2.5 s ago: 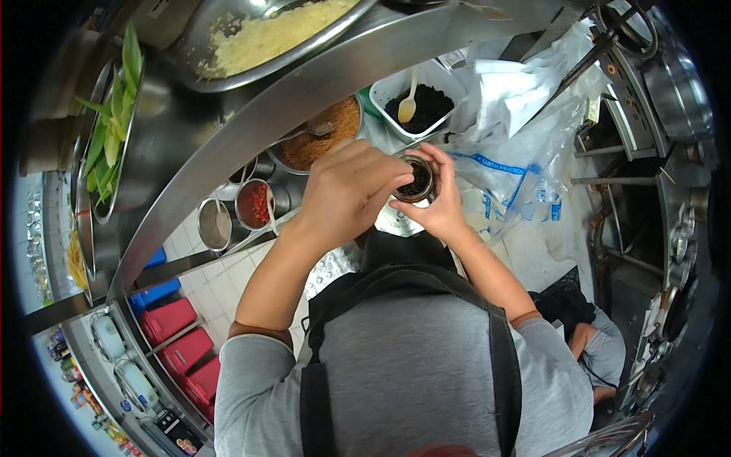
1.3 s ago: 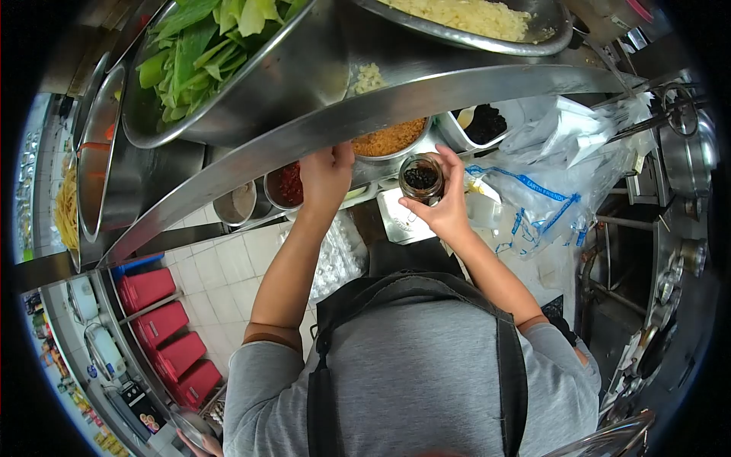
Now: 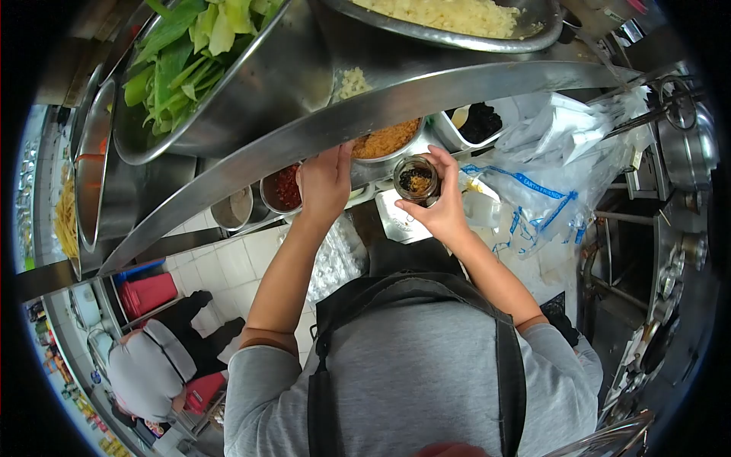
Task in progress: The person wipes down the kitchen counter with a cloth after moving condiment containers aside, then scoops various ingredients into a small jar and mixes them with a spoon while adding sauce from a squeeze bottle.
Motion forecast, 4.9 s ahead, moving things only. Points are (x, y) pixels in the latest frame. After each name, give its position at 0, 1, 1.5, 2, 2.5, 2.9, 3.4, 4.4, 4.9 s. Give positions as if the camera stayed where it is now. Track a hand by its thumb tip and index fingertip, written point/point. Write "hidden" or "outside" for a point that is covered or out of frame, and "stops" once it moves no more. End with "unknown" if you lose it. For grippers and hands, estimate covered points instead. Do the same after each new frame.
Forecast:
small glass jar: (417, 179) (421, 178) (430, 182) (414, 180) (418, 187) (421, 182) (428, 183) (413, 181) (410, 194)
small metal spoon: hidden hidden hidden (336, 139) (346, 134) (354, 130) (363, 125) (340, 137) hidden
left hand: (343, 141)/(345, 137) (364, 188)/(379, 177) (341, 143)/(346, 144) (307, 127)/(315, 128) (402, 208)/(410, 195) (389, 210)/(399, 199) (359, 127)/(356, 127) (315, 117)/(327, 123) (398, 228)/(409, 219)
right hand: (394, 203)/(430, 146) (397, 202)/(437, 145) (406, 203)/(442, 150) (395, 202)/(426, 145) (393, 208)/(431, 152) (396, 205)/(436, 150) (403, 201)/(442, 152) (394, 203)/(427, 149) (392, 220)/(421, 158)

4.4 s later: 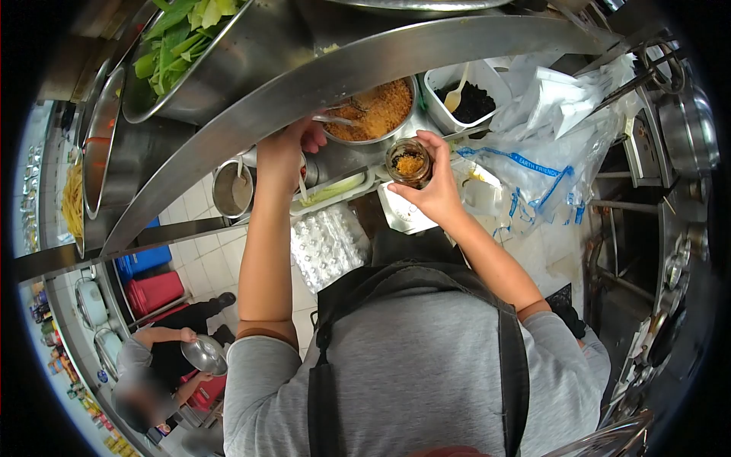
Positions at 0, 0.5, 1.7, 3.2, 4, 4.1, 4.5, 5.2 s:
small glass jar: (408, 162) (404, 173) (430, 220) (238, 291) (203, 304) (201, 308) (202, 303) (157, 297)
small metal spoon: (333, 119) hidden (434, 234) (226, 320) (184, 333) (187, 325) (184, 322) (145, 306)
left hand: (309, 101)/(321, 106) (391, 203)/(400, 193) (429, 253)/(442, 242) (240, 331)/(229, 330) (200, 348)/(188, 343) (200, 337)/(191, 334) (181, 327)/(183, 322) (150, 313)/(146, 311)
right hand: (390, 184)/(420, 130) (387, 199)/(413, 137) (427, 247)/(417, 191) (249, 300)/(213, 277) (214, 312)/(184, 292) (212, 317)/(182, 296) (211, 307)/(184, 291) (162, 307)/(148, 287)

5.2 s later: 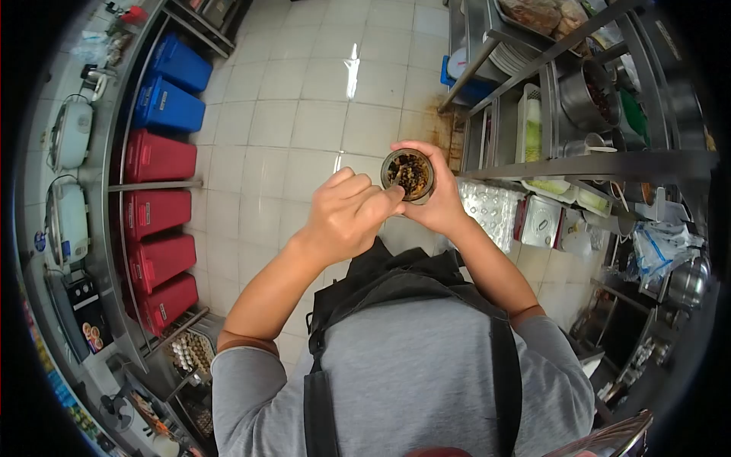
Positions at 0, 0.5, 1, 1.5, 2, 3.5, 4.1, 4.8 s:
small glass jar: (408, 176) (312, 170) (210, 154) (160, 90) (124, 80) (137, 8) outside outside
small metal spoon: (397, 179) hidden hidden hidden hidden (134, 6) outside outside
left hand: (402, 203)/(396, 193) (309, 206)/(308, 197) (195, 173)/(193, 172) (133, 99)/(132, 99) (106, 87)/(108, 85) (134, 11)/(133, 7) outside outside
right hand: (387, 199)/(402, 144) (304, 200)/(313, 135) (226, 177)/(199, 127) (167, 116)/(160, 80) (128, 100)/(126, 70) (139, 17)/(141, 4) outside outside

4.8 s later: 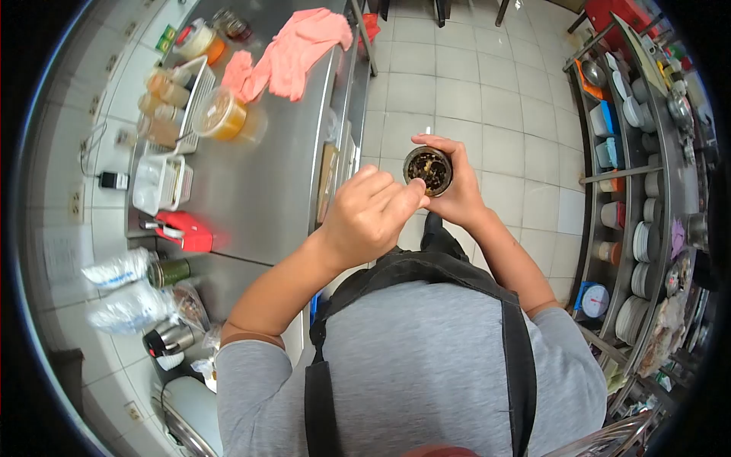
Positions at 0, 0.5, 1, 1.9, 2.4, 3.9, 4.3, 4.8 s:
small glass jar: (428, 171) (444, 64) outside outside outside outside stops
small metal spoon: (424, 176) (449, 58) outside outside outside outside outside outside
left hand: (418, 197)/(423, 184) (449, 79)/(448, 61) (379, 4)/outside outside outside outside outside outside
right hand: (408, 185)/(429, 139) (428, 85)/(439, 39) (374, 20)/outside outside (297, 2)/outside outside outside outside

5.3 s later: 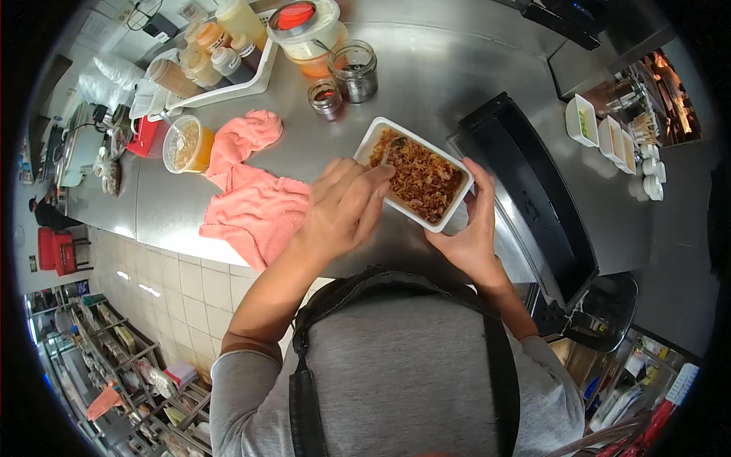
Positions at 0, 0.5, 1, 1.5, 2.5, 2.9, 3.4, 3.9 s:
small metal spoon: (391, 152) (388, 175) (385, 180) (386, 167) (353, 172) (393, 181) (372, 170) (359, 160)
white rectangular tub of fried shallots: (413, 174) (417, 177) (424, 178) (434, 182) (442, 183) (426, 186) (423, 183) (430, 183)
left hand: (378, 178)/(386, 168) (378, 177)/(381, 169) (368, 168)/(384, 172) (356, 151)/(376, 155) (327, 181)/(338, 178) (384, 180)/(389, 178) (349, 152)/(366, 159) (317, 146)/(337, 149)
right hand: (424, 217)/(466, 155) (433, 219)/(467, 154) (440, 218)/(468, 158) (443, 222)/(479, 160) (460, 220)/(487, 162) (447, 221)/(466, 162) (439, 220)/(471, 159) (446, 221)/(475, 162)

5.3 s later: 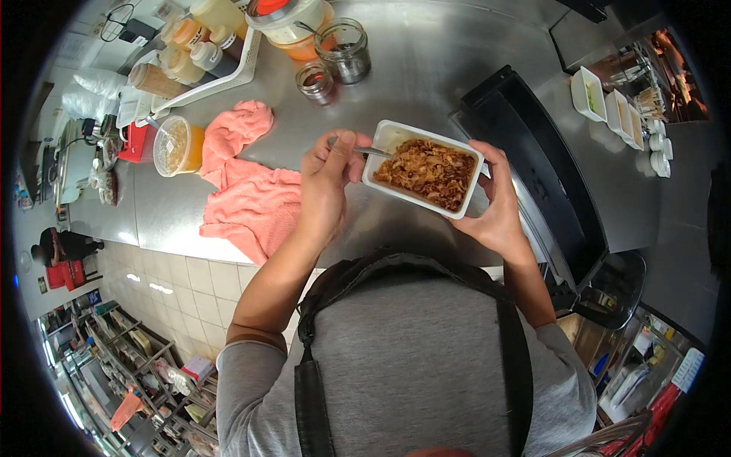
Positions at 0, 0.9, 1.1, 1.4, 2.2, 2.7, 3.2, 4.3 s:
small glass jar: (369, 164) (369, 164) (369, 164) (369, 164) (369, 164) (369, 164) (369, 164) (359, 182)
small metal spoon: (370, 151) (368, 176) (364, 172) (340, 162) stops
white rectangular tub of fried shallots: (423, 169) (459, 163) (479, 150) (616, 146) (611, 163) stops
squeeze bottle of dark sauce: (214, 59) (214, 59) (214, 59) (214, 59) (214, 59) (212, 56) (168, 110) (263, 207)
left hand: (347, 131)/(363, 136) (362, 190)/(364, 185) (359, 183)/(363, 175) (351, 173)/(336, 138) (263, 170)/(252, 166) (231, 49)/(201, 59) (174, 102)/(153, 90) (285, 199)/(297, 167)
right hand: (444, 207)/(469, 139) (475, 200)/(503, 141) (493, 192)/(531, 137) (609, 167)/(641, 166) (628, 174)/(648, 172) (478, 213)/(489, 201) (385, 185)/(402, 138) (352, 195)/(366, 153)

